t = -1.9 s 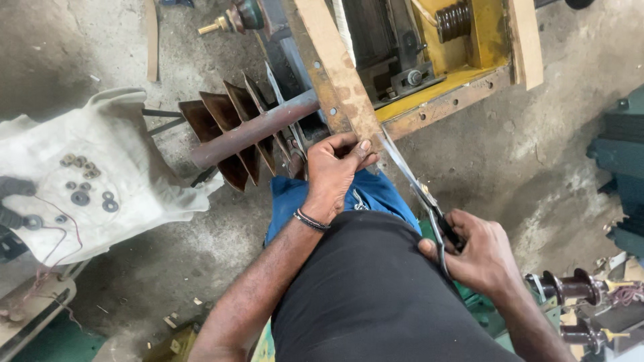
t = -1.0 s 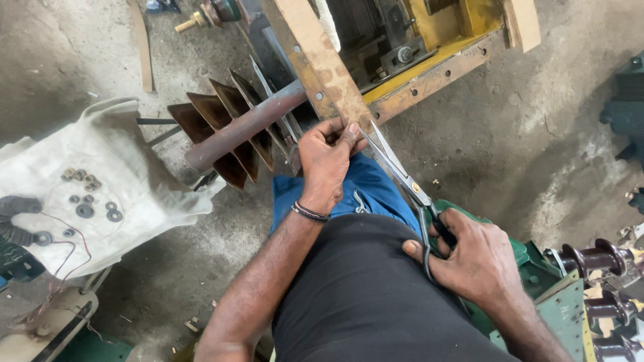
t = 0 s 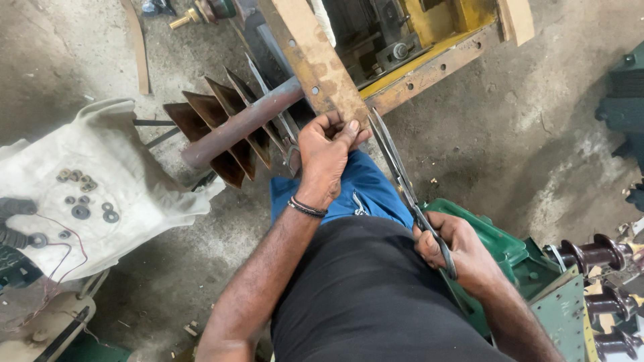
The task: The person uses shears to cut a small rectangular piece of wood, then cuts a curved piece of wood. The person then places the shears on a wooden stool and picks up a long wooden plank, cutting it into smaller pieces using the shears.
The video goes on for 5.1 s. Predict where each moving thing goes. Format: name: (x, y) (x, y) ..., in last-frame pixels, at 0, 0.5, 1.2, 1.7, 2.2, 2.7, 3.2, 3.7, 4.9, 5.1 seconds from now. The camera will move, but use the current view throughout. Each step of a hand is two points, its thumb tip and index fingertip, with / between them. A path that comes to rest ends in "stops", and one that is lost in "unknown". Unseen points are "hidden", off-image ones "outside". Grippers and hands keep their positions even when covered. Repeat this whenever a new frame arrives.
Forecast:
large metal shears: (406, 189) (397, 182) (383, 153) (380, 145) (382, 144) (384, 144) (380, 145) (376, 143) stops
left hand: (354, 121)/(352, 114) (354, 122)/(352, 118) (355, 121)/(355, 118) (353, 124)/(353, 118) (352, 125)/(352, 119) (353, 122)/(352, 117) (348, 114)/(345, 109) (348, 115)/(347, 114) (341, 120)/(341, 119) (341, 119)/(341, 119)
right hand: (419, 235)/(419, 243) (391, 231)/(422, 227) (371, 213)/(403, 192) (367, 211)/(402, 187) (367, 205)/(403, 186) (371, 197)/(403, 184) (369, 194)/(395, 186) (363, 197)/(393, 184) (359, 199)/(388, 187) (358, 198)/(386, 186)

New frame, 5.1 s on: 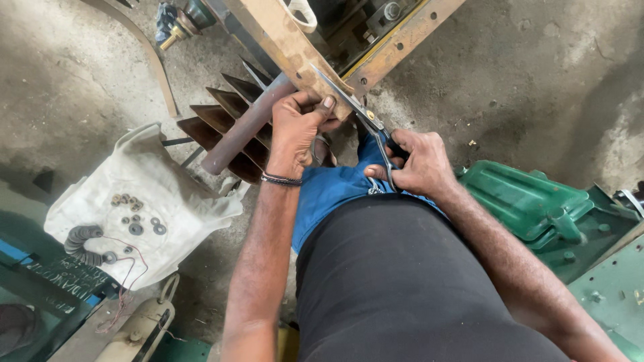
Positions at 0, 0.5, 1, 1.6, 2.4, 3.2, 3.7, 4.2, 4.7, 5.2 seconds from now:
large metal shears: (369, 119) (370, 119) (416, 141) (467, 109) outside outside outside (605, 4) (588, 18) (583, 32)
long tan stained strip: (288, 44) (288, 44) (288, 44) (293, 36) outside outside outside outside outside outside
left hand: (333, 98)/(333, 98) (331, 100)/(333, 99) (330, 103)/(327, 101) (355, 121)/(346, 81) (331, 80)/(291, 81) outside unknown
right hand: (364, 175)/(394, 158) (366, 175)/(397, 160) (436, 194)/(444, 167) (481, 169)/(490, 148) (573, 61)/(565, 31) (608, 15)/outside (631, 64)/(630, 48) (606, 83)/(603, 64) (583, 91)/(578, 69) (567, 82)/(562, 83)

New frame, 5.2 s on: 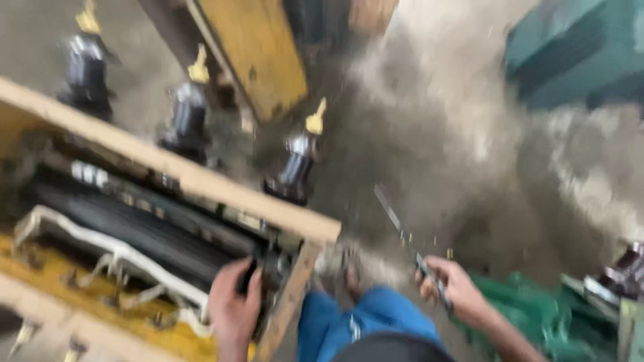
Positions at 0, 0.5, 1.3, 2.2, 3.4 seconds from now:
large metal shears: (409, 241) (380, 306) (374, 341) (384, 349) (315, 317)
short tan strip: (262, 206) (262, 206) (239, 205) (163, 255) (153, 265)
left hand: (253, 271)/(244, 261) (287, 246)/(290, 213) (284, 222)/(294, 207) (123, 229)/(104, 247) (299, 222)/(311, 212)
right hand: (418, 284)/(418, 281) (404, 361)/(383, 354) outside outside (318, 351)/(309, 359)

